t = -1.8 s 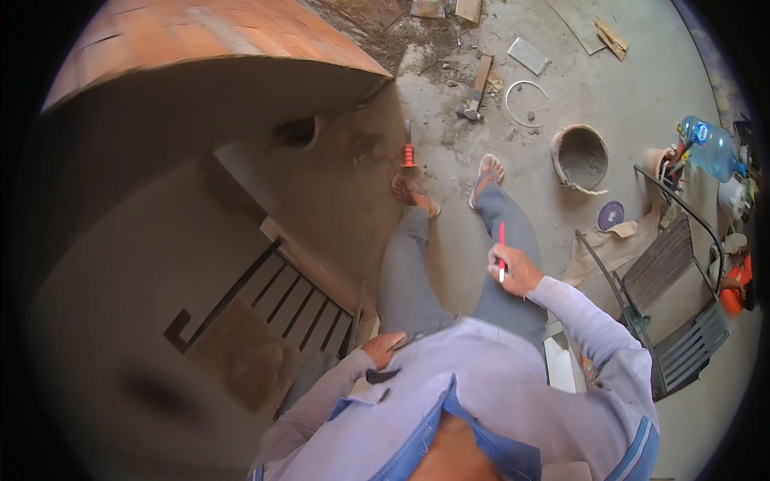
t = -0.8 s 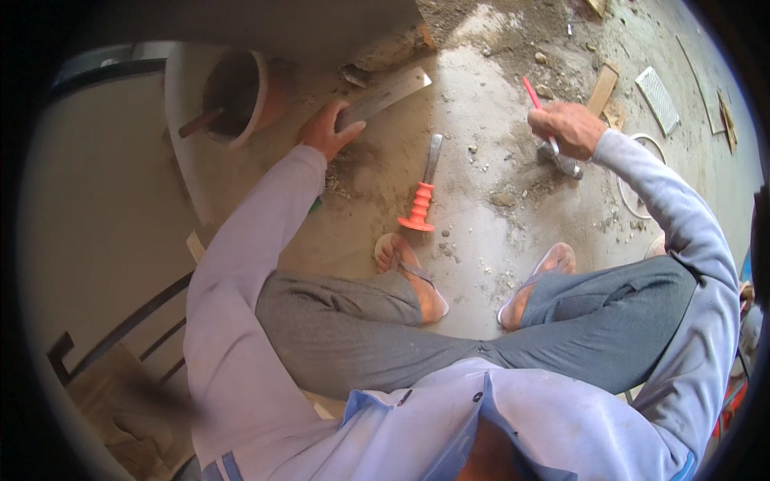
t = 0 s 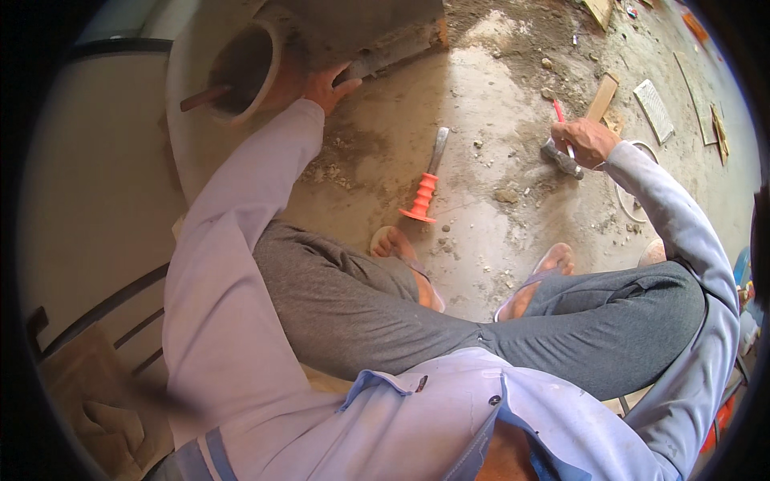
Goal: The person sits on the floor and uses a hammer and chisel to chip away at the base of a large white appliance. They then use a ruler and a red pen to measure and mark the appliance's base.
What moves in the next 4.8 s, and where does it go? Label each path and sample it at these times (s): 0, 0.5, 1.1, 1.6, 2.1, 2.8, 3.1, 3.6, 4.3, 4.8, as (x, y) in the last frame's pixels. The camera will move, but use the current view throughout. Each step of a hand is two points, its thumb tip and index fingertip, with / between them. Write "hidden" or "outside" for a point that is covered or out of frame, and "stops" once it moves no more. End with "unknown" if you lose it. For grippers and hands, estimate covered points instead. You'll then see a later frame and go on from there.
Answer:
red pen: (563, 124) (564, 127) (560, 123) (555, 119) (555, 116) (554, 119) (552, 117) (547, 113) (546, 114) (600, 152)
steel try square with green handle: (378, 59) (386, 56) (388, 56) (389, 54) (384, 57) (389, 56) (390, 57) (387, 55) (389, 54) (420, 111)
left hand: (360, 84)/(346, 62) (373, 78)/(357, 56) (373, 77)/(355, 61) (375, 75)/(354, 61) (376, 77)/(357, 62) (376, 75)/(359, 62) (375, 75)/(356, 60) (371, 77)/(352, 62) (372, 78)/(351, 62) (401, 136)/(385, 121)
right hand: (570, 143)/(566, 144) (571, 144)/(564, 145) (567, 139)/(560, 142) (562, 133)/(558, 136) (563, 135)/(558, 134) (562, 139)/(557, 136) (560, 135)/(558, 135) (553, 130)/(549, 129) (552, 134)/(549, 130) (585, 161)/(584, 149)

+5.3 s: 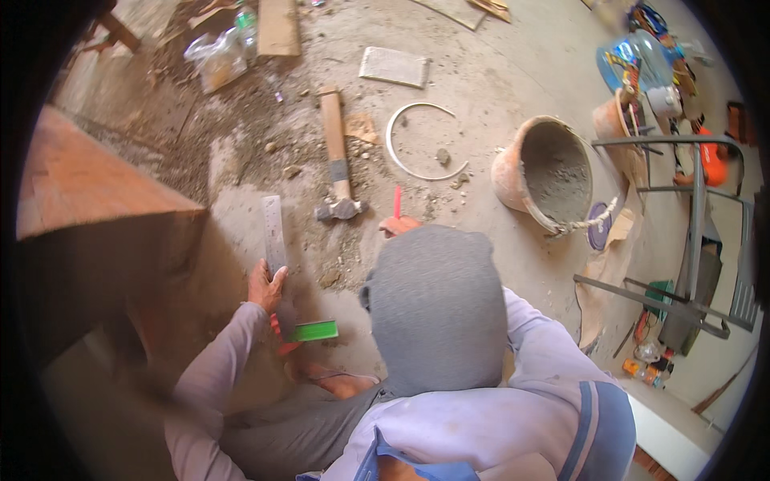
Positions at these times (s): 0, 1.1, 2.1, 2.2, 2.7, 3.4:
red pen: (398, 207) (619, 124) (606, 103) (602, 102) (581, 125) hidden
steel try square with green handle: (277, 259) (311, 260) stops
orange bucket full of tools: (617, 120) (617, 120) (618, 120) (613, 119) (604, 128) (595, 115)
left hand: (283, 268)/(278, 265) (218, 209)/(210, 208) (180, 320)/(185, 322) (182, 318)/(187, 319) (211, 271)/(213, 271) (201, 281)/(205, 281)
right hand: (387, 240)/(383, 230) (606, 138)/(605, 124) (606, 115)/(605, 113) (606, 119)/(603, 115) (585, 139)/(583, 135) (630, 109)/(633, 110)

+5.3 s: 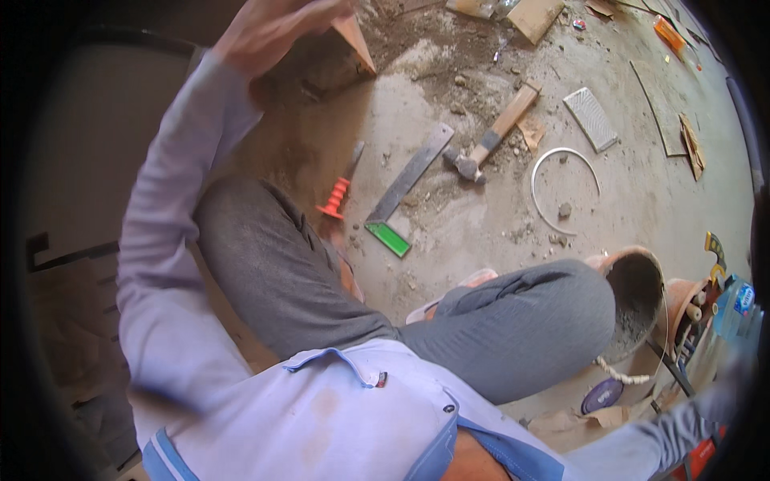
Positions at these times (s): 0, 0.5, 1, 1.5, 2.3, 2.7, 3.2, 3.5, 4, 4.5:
ball-peen hammer with wooden handle: (490, 141) (490, 141) (490, 141) (486, 137) (480, 159) (424, 131) (432, 153) (448, 154) (429, 149) (407, 144)
dark steel chisel: hidden (325, 96) (333, 120) (346, 124) (365, 103) (370, 92) (386, 89) (387, 82) (393, 79) (385, 80)
left hand: outside (361, 18)/(369, 47) (342, 100)/(347, 115) (342, 107)/(354, 114) (365, 89)/(368, 97) (370, 80)/(374, 87) (382, 76)/(388, 84) (385, 70)/(395, 78) (389, 69)/(395, 72) (380, 72)/(390, 76)

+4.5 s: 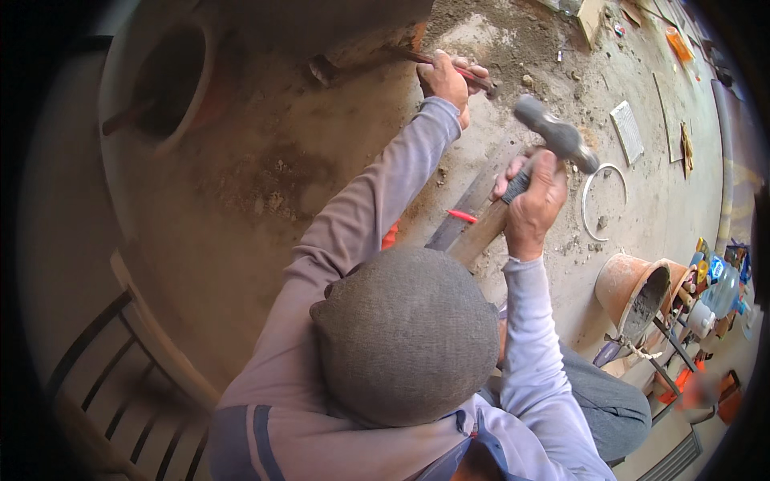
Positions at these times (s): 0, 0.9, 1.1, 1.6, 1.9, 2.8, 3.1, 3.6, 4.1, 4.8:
ball-peen hammer with wooden handle: (519, 184) (541, 190) (520, 183) (529, 183) (543, 188) (528, 205) (515, 200) stops
dark steel chisel: (449, 69) (461, 74) (456, 77) (454, 76) (456, 80) (439, 77) (436, 76) (444, 84) stops
left hand: (442, 56)/(456, 64) (459, 58)/(470, 70) (454, 61)/(465, 71) (446, 57)/(462, 67) (455, 64)/(464, 71) (443, 61)/(443, 66) (445, 61)/(446, 69) (449, 70)/(451, 78) stops
right hand: (549, 154)/(526, 155) (581, 170)/(554, 162) (555, 153)/(531, 155) (558, 145)/(536, 151) (572, 156)/(548, 159) (540, 178)/(535, 160) (512, 169)/(511, 159) (527, 170)/(523, 166) (530, 170)/(523, 162) (535, 173)/(525, 172)

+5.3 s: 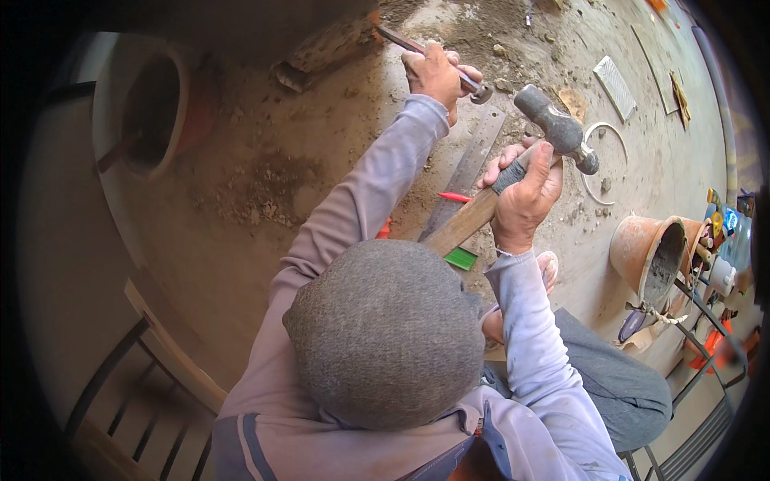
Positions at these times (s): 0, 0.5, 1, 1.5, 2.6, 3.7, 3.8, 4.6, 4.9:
ball-peen hammer with wooden handle: (510, 178) (486, 181) (489, 182) (486, 179) (492, 182) (486, 187) (478, 184) (488, 182) (480, 184)
dark steel chisel: (432, 60) (429, 60) (429, 59) (427, 58) (415, 66) (421, 59) (420, 59) (420, 67) (412, 66)
left hand: (437, 44)/(441, 51) (436, 45)/(446, 55) (434, 42)/(444, 51) (432, 42)/(440, 47) (421, 50)/(422, 57) (424, 41)/(425, 44) (423, 41)/(424, 44) (422, 51)/(426, 57) (418, 49)/(420, 53)
right hand: (548, 144)/(524, 142) (528, 151)/(501, 148) (531, 152)/(502, 151) (523, 149)/(496, 148) (519, 146)/(497, 149) (506, 152)/(492, 153) (502, 150)/(488, 152) (513, 147)/(497, 150) (506, 151)/(492, 153)

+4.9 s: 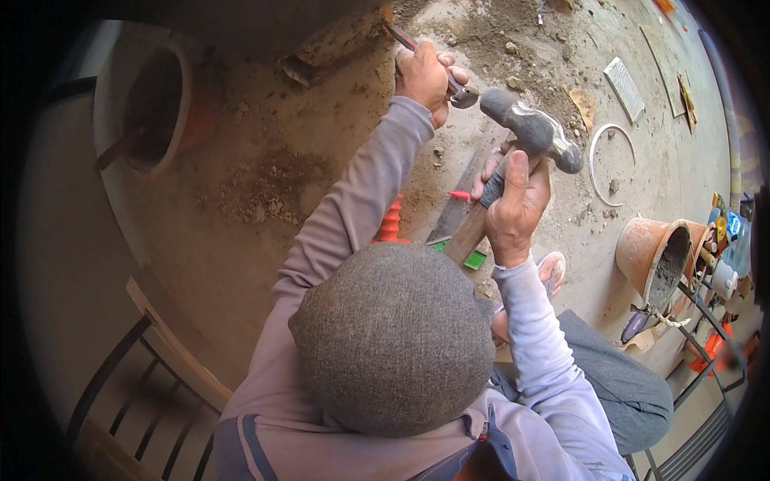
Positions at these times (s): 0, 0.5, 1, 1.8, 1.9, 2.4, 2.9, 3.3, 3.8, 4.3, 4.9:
ball-peen hammer with wooden handle: (496, 185) (489, 179) (500, 174) (493, 181) (490, 182) (514, 176) (517, 175) (506, 182) (497, 177) (502, 166) (506, 158)
dark steel chisel: (426, 61) (429, 54) (430, 54) (422, 63) (418, 58) (411, 86) (400, 72) (404, 67) (415, 56) (413, 53) (414, 44)
left hand: (433, 45)/(434, 48) (437, 37)/(438, 41) (432, 34)/(434, 38) (421, 45)/(425, 49) (419, 49)/(422, 53) (403, 68)/(405, 76) (390, 53)/(406, 64) (390, 46)/(405, 56) (401, 35)/(418, 43) (390, 32)/(416, 39) (391, 31)/(422, 35)
right hand: (524, 153)/(509, 154) (514, 147)/(503, 148) (524, 139)/(514, 139) (509, 143)/(498, 148) (505, 142)/(494, 148) (530, 136)/(517, 140) (538, 134)/(518, 136) (525, 142)/(509, 146) (526, 133)/(506, 136) (531, 124)/(512, 130) (532, 110)/(515, 119)

